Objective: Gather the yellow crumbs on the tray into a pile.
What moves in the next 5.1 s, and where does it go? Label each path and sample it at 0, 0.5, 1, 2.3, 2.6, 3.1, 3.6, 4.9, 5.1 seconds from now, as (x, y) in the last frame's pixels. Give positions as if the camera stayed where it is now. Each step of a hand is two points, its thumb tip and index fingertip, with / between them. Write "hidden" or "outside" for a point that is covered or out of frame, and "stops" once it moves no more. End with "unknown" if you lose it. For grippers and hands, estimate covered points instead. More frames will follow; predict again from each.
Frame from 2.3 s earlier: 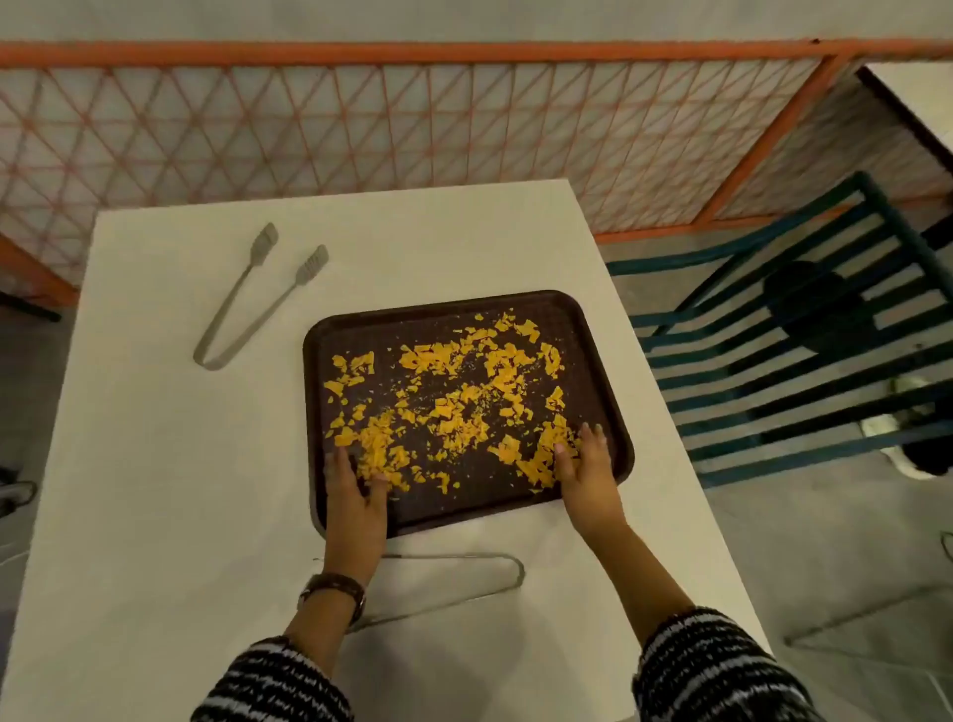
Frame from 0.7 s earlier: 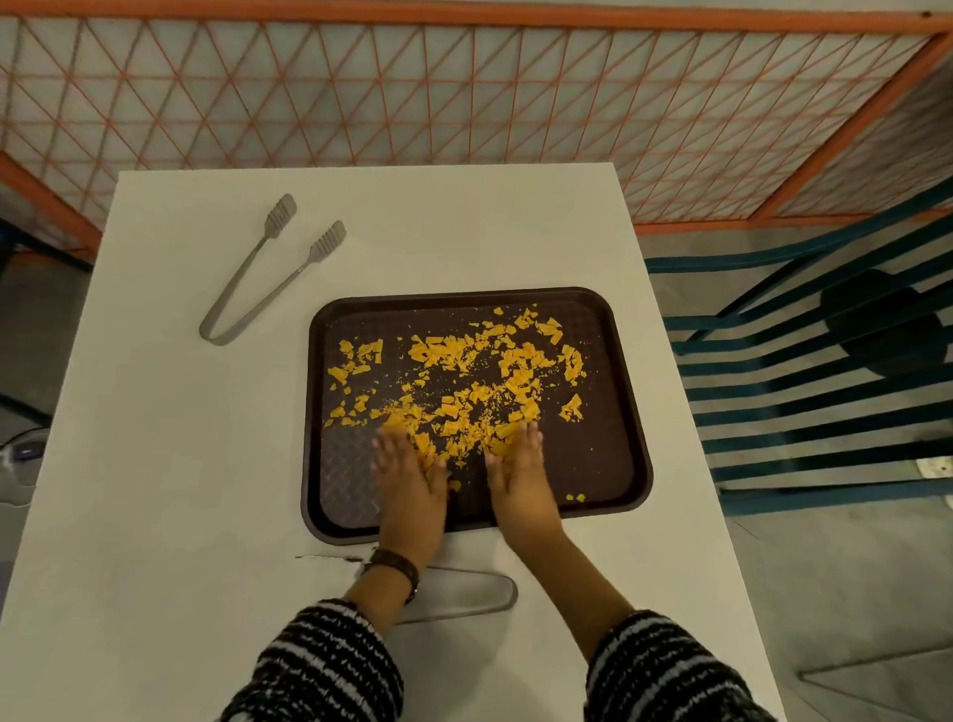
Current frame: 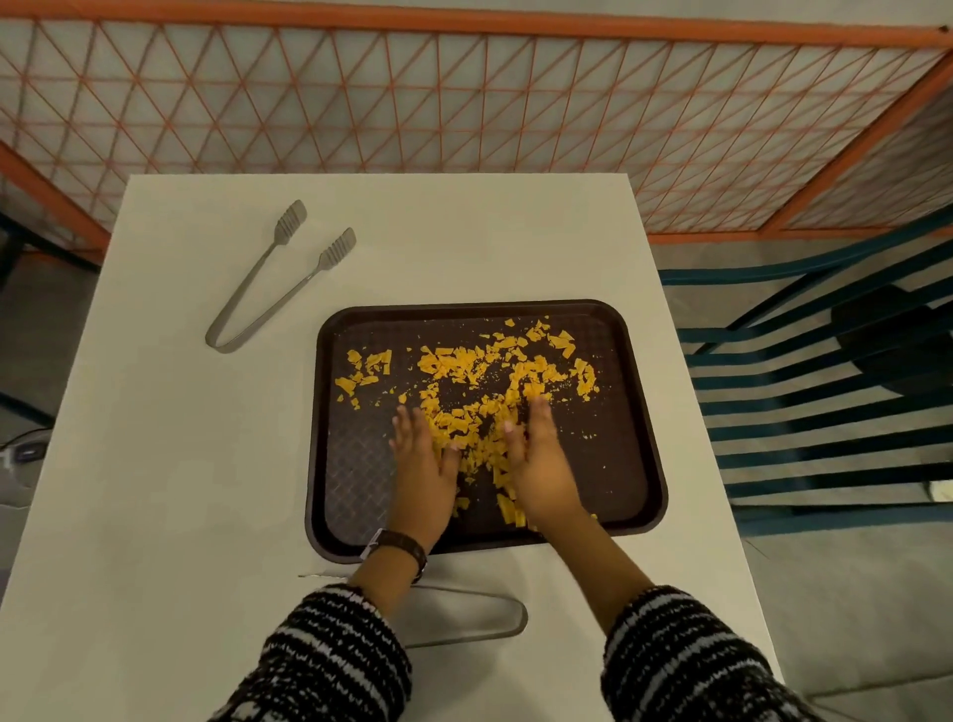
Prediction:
yellow crumbs: (476, 409) (477, 401) (474, 414) (486, 432) (473, 421) (474, 425) (481, 428) (478, 423) (473, 411)
left hand: (454, 436)/(412, 400) (466, 415)/(431, 375) (448, 390)/(413, 349) (477, 349)/(473, 323) (433, 341)/(405, 309) (429, 352)/(418, 319) (463, 345)/(462, 317) (409, 413)/(359, 389) (430, 432)/(374, 419)
right hand: (504, 422)/(537, 390) (487, 411)/(515, 375) (493, 385)/(521, 350) (484, 343)/(478, 327) (486, 337)/(492, 309) (517, 343)/(513, 329) (490, 331)/(484, 317) (558, 410)/(589, 390) (505, 425)/(536, 398)

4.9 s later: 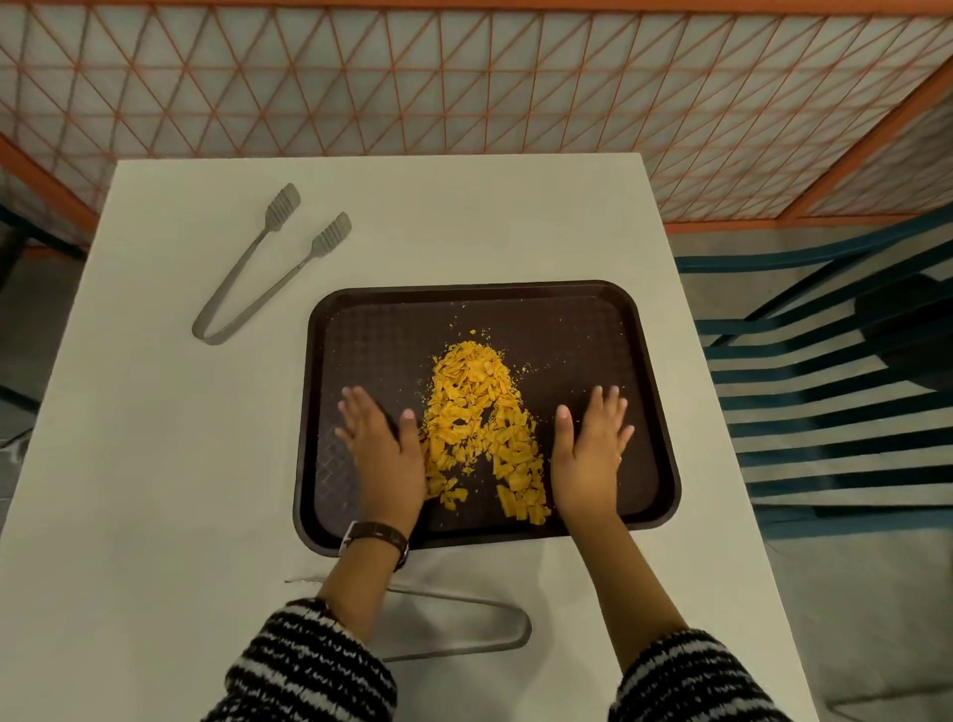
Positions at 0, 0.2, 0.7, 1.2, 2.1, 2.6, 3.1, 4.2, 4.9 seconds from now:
left hand: (405, 408)/(352, 383) (428, 429)/(370, 415) (449, 441)/(391, 430) (389, 437)/(392, 483) (463, 469)/(477, 483) (367, 451)/(384, 433) (435, 423)/(383, 399) (397, 414)/(349, 385) (412, 357)/(381, 324)
right hand: (566, 406)/(599, 384) (508, 421)/(542, 392) (508, 447)/(555, 433) (565, 446)/(615, 505) (491, 422)/(489, 498) (477, 464)/(478, 540) (515, 482)/(493, 537) (544, 405)/(573, 375) (479, 347)/(493, 314)

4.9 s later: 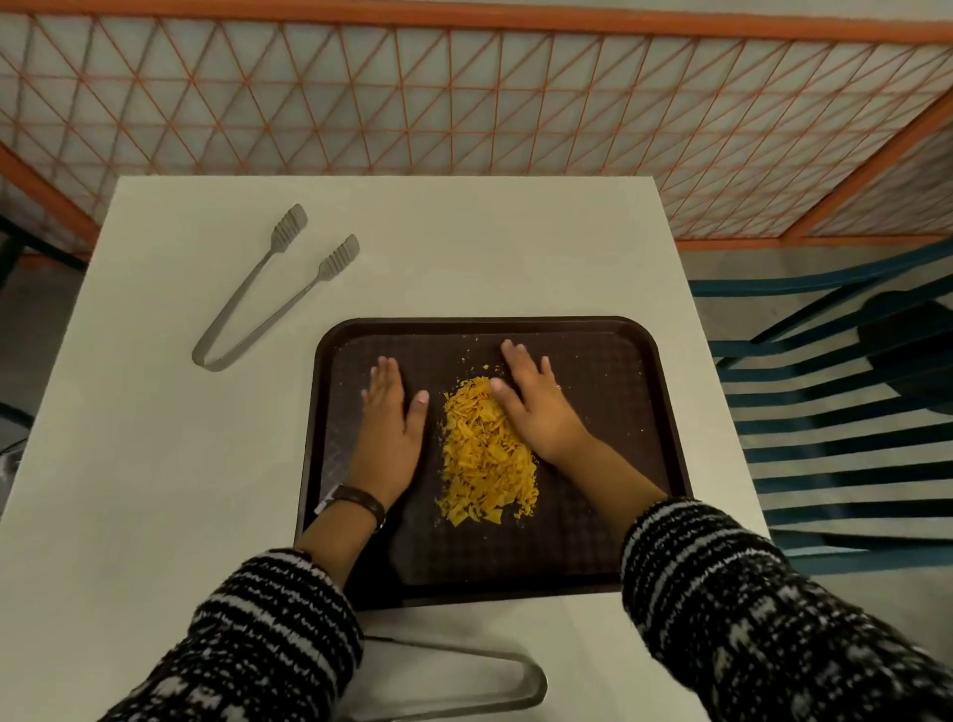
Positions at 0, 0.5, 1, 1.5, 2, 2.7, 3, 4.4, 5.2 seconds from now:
brown plastic tray: (493, 456) (493, 456) (493, 456) (493, 456) (493, 456) (493, 456) (493, 456) (531, 548) outside
thin metal tongs: (439, 679) (439, 679) (439, 679) (439, 679) (439, 679) (439, 679) (439, 679) outside (144, 686)
left hand: (422, 389)/(390, 352) (474, 403)/(474, 365) (494, 381)/(489, 348) (396, 406)/(361, 377) (426, 457)/(378, 426) (471, 419)/(491, 419) (512, 438)/(509, 409) outside outside
right hand: (493, 379)/(505, 343) (474, 364)/(469, 339) (524, 362)/(518, 343) (587, 388)/(593, 371) (611, 457)/(637, 431) (494, 476)/(479, 425) (580, 399)/(515, 373) outside/(522, 704) outside

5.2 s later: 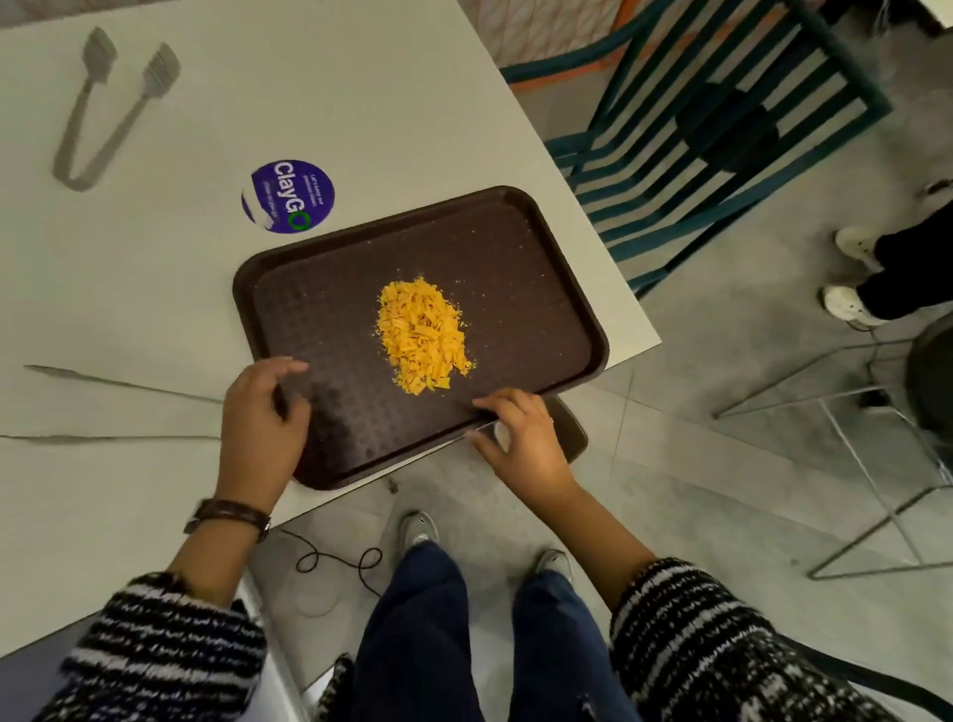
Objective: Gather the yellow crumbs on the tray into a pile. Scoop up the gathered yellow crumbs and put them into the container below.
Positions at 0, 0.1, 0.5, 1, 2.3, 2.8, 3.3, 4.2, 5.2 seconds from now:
yellow crumbs: (421, 335) (421, 335) (421, 335) (417, 315) (518, 365) (603, 447) (551, 447) (460, 331) (432, 300)
left hand: (295, 396)/(306, 368) (348, 390)/(358, 362) (416, 390)/(391, 360) (441, 338)/(392, 323) (506, 372)/(499, 344) (593, 448)/(590, 429) (543, 437)/(549, 433) (503, 370)/(506, 342) (415, 295)/(413, 273)
right hand: (468, 432)/(473, 401) (493, 417)/(496, 401) (483, 373)/(487, 344) (437, 342)/(445, 317) (565, 350)/(521, 344) (633, 437)/(604, 430) (576, 427)/(558, 434) (560, 332)/(540, 338) (446, 277)/(420, 276)

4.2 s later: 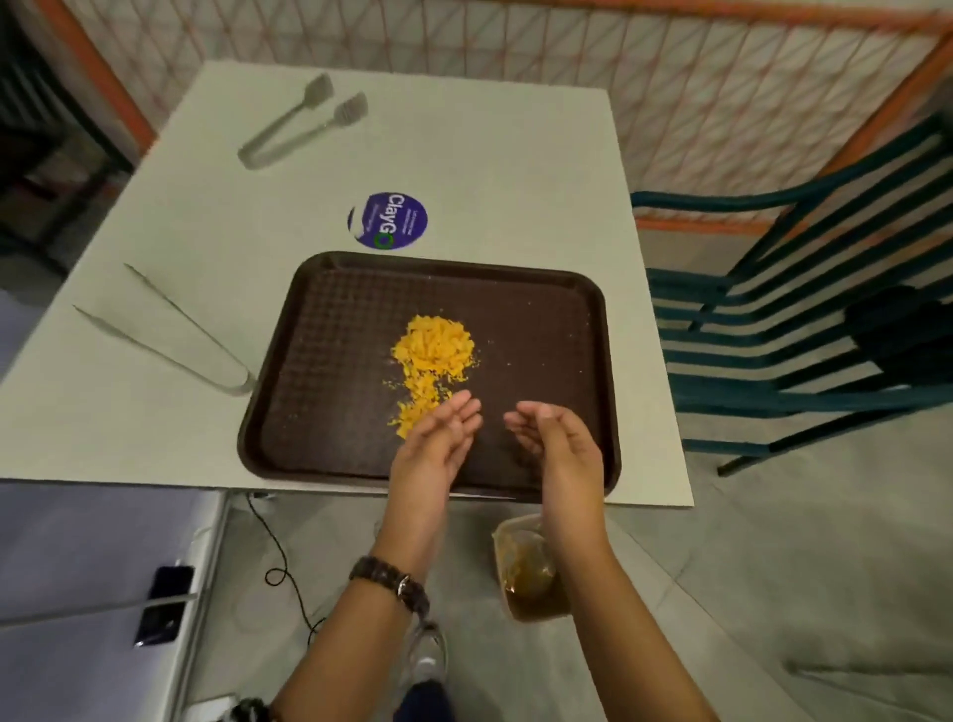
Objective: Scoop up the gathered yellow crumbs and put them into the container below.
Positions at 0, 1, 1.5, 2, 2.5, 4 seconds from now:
yellow crumbs: (432, 362) (435, 331) (475, 379) (610, 526) (569, 567) (428, 367)
left hand: (461, 424)/(475, 395) (428, 323)/(439, 304) (463, 359)/(476, 343) (588, 500)/(597, 475) (564, 547)/(576, 543) (399, 368)/(399, 338)
right hand: (540, 412)/(514, 408) (460, 315)/(442, 308) (520, 363)/(485, 349) (661, 516)/(614, 487) (596, 556)/(569, 547) (469, 332)/(478, 315)

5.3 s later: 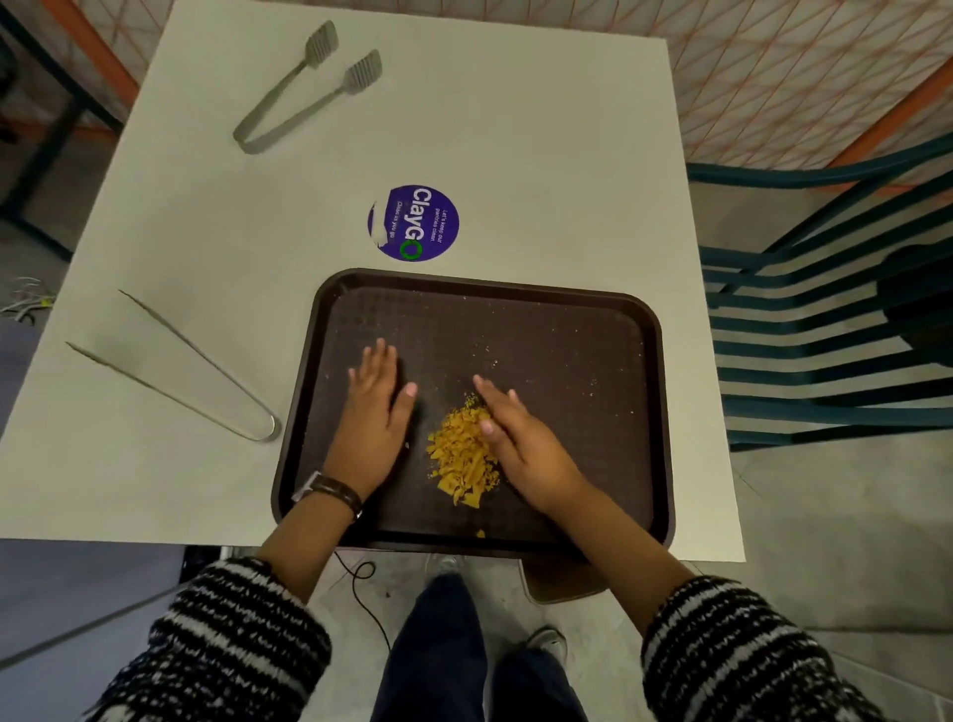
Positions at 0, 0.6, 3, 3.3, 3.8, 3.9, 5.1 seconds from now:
yellow crumbs: (465, 451) (470, 457) (484, 470) (484, 470) (574, 566) (571, 554) (569, 572)
left hand: (411, 381)/(391, 340) (458, 418)/(459, 376) (797, 654)/(754, 580) (711, 642)/(683, 599) (576, 545)/(593, 553) (567, 537)/(579, 539) (592, 556)/(603, 560)
right hand: (482, 421)/(480, 376) (473, 404)/(459, 376) (807, 629)/(725, 579) (725, 639)/(672, 610) (602, 538)/(571, 538) (596, 534)/(569, 535) (609, 574)/(593, 553)

